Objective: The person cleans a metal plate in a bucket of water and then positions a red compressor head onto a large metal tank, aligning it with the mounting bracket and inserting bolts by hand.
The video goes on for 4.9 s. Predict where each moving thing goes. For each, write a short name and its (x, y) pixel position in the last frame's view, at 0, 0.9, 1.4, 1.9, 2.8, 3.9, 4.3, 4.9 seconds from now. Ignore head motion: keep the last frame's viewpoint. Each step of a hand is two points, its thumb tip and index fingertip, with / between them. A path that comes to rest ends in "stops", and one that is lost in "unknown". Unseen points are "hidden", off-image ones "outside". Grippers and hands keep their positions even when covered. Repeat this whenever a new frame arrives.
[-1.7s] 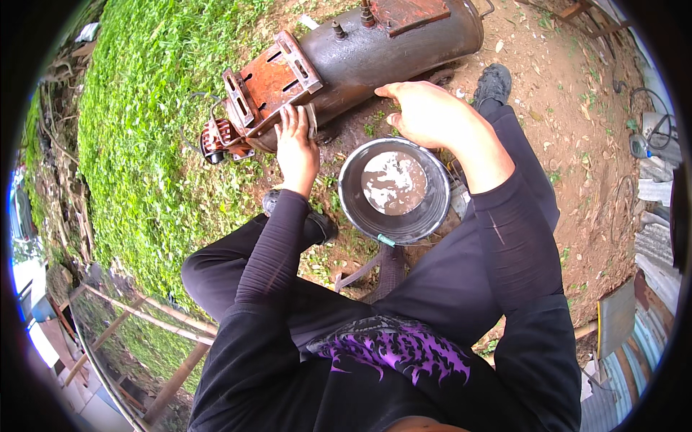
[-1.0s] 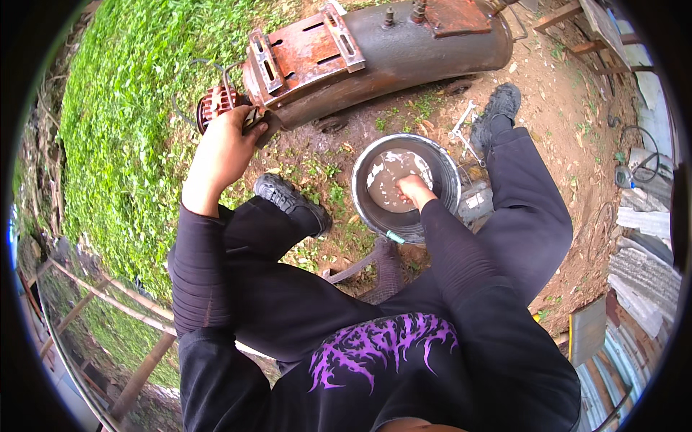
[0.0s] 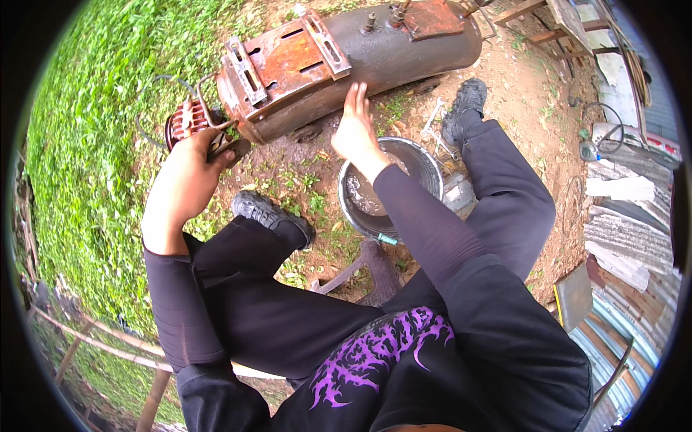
flat brown metal plate: (234, 151) (237, 156) (227, 143) (252, 154) (373, 182) (340, 203) (351, 193) (365, 181)
left hand: (224, 154)/(224, 136) (236, 158)/(229, 138) (228, 154)/(223, 137) (252, 172)/(236, 150) (290, 186)/(273, 183) (182, 123)/(178, 119) (207, 99)/(212, 102) (210, 41)/(231, 35)
right hand: (345, 129)/(360, 89) (373, 187)/(371, 192) (374, 183)/(372, 190) (384, 179)/(386, 161) (378, 189)/(382, 180) (365, 205)/(350, 199) (375, 192)/(357, 184) (382, 180)/(369, 166)

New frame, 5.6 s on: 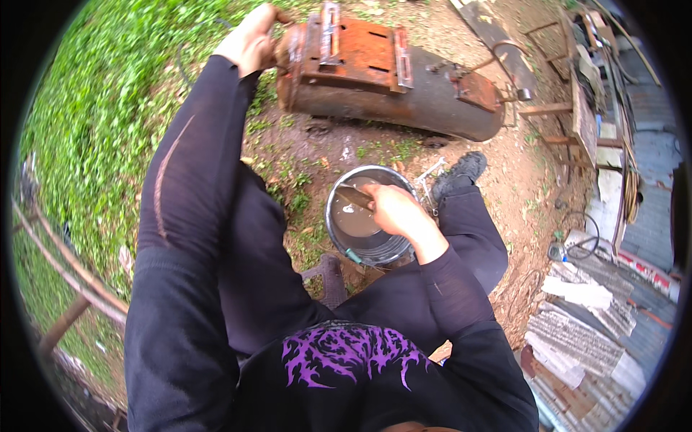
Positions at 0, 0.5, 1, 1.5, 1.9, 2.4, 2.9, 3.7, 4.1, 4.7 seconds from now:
red finned compressor head: (224, 80) (224, 80) (224, 80) (232, 77) (231, 77) (224, 84) (197, 137) (204, 49) (452, 8) (395, 20)
flat brown metal plate: (355, 197) (349, 197) (345, 199) (343, 198) (344, 195) (348, 189) (350, 189) (346, 181) (358, 178) (363, 181)
left hand: (284, 21)/(278, 26) (250, 12)/(251, 21) (214, 80)/(202, 89) (252, 78)/(216, 68) (245, 79)/(214, 77) (230, 102)/(203, 93) (197, 128)/(190, 128) (164, 72)/(150, 35) outside (335, 21)/outside
right hand: (374, 206)/(365, 191) (369, 207)/(358, 198) (371, 207)/(356, 191) (365, 205)/(351, 197) (363, 202)/(354, 195) (369, 199)/(358, 190) (376, 199)/(361, 188) (375, 193)/(365, 185) (376, 193)/(371, 190) (381, 187)/(377, 187)

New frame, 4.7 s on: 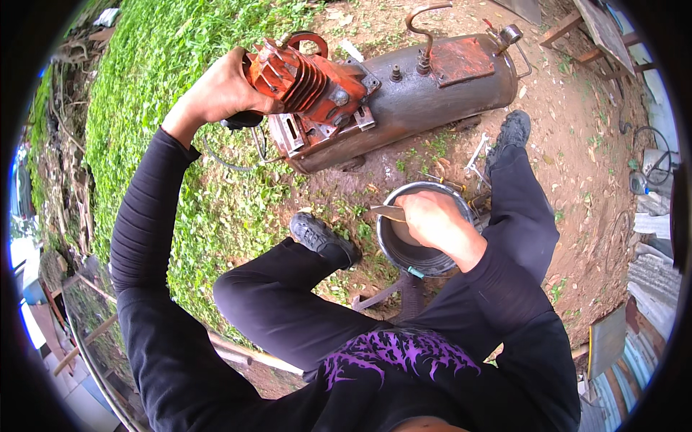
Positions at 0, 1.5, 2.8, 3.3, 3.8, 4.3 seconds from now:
red finned compressor head: (308, 84) (301, 93) (304, 93) (310, 101) (306, 96) (313, 107)
left hand: (276, 106)/(255, 65) (284, 120)/(249, 56) (289, 114)/(255, 54) (287, 116)/(254, 58) (289, 113)/(256, 59) (288, 110)/(253, 53)
right hand: (407, 213)/(406, 212) (432, 209)/(435, 206) (415, 110)/(393, 108) (440, 214)/(431, 216) (413, 108)/(392, 103) (427, 212)/(419, 215)

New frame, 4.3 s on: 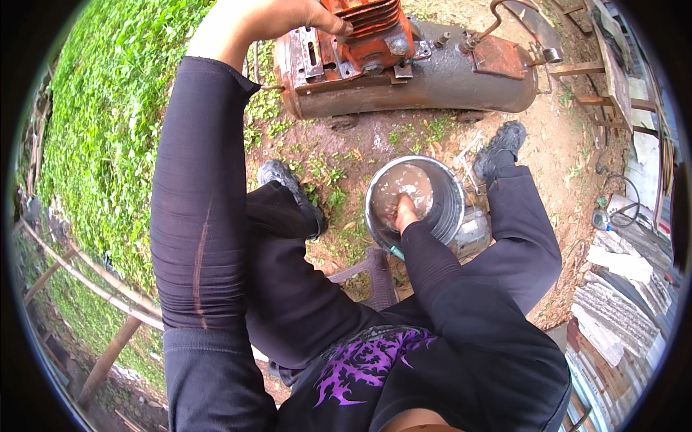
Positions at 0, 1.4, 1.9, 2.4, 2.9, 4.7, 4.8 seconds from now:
red finned compressor head: (370, 30) (365, 20) (367, 23) (370, 26) (369, 32) (356, 25) (357, 26)
black plastic bucket: (414, 206) (414, 206) (414, 206) (414, 206) (414, 206) (381, 222) (383, 220)
right hand: (402, 194)/(393, 196) (440, 81)/(424, 47) (444, 78)/(425, 47) (447, 73)/(449, 54) (394, 192)/(400, 199) (363, 191)/(358, 175) (367, 180)/(362, 168)

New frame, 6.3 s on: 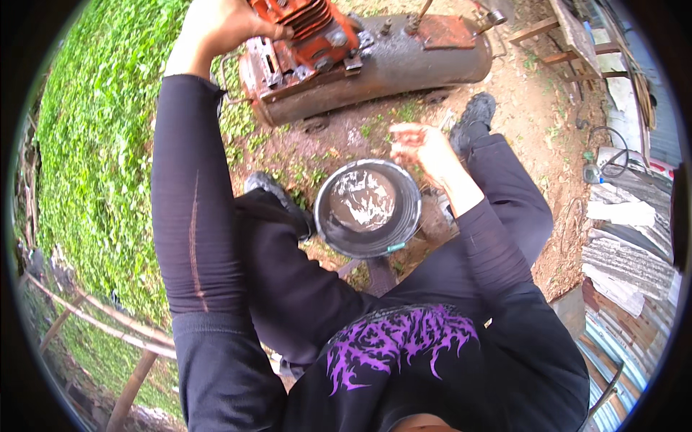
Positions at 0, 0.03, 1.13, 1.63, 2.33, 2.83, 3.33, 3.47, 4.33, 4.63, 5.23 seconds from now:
red finned compressor head: (311, 28) (313, 29) (313, 58) (309, 31) (307, 27) (304, 28) (306, 25) (305, 27) (310, 24) (304, 24) (309, 28)
small thin metal bolt: hidden hidden hidden (360, 171) (373, 51) (366, 46) (374, 45) (366, 46) (361, 42) (361, 47) (368, 39)
right hand: (396, 149)/(390, 133) (389, 170)/(381, 160) (370, 202)/(370, 206) (362, 169)/(363, 173) (381, 54)/(378, 50) (374, 48)/(372, 44) (385, 49)/(381, 44) (378, 46)/(376, 41) (362, 49)/(362, 41) (366, 59)/(367, 49) (369, 52)/(371, 40)

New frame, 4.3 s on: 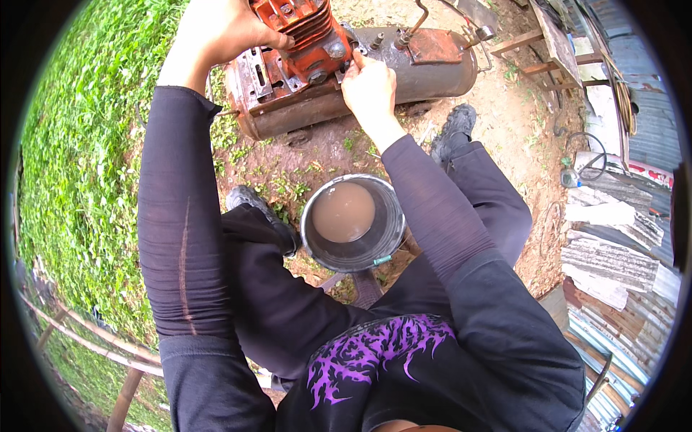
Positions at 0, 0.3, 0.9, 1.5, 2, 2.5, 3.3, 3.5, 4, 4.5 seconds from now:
small thin metal bolt: (354, 56) (353, 61) (360, 53) (351, 54) (353, 73) (354, 58) (373, 50) (356, 62) (427, 48) (409, 45)
right hand: (354, 63)/(354, 55) (358, 74)/(359, 63) (361, 67)/(363, 55) (350, 65)/(350, 62) (356, 94)/(359, 80) (356, 73)/(357, 57) (380, 59)/(379, 53) (370, 61)/(367, 55) (428, 53)/(426, 51) (413, 44)/(414, 47)

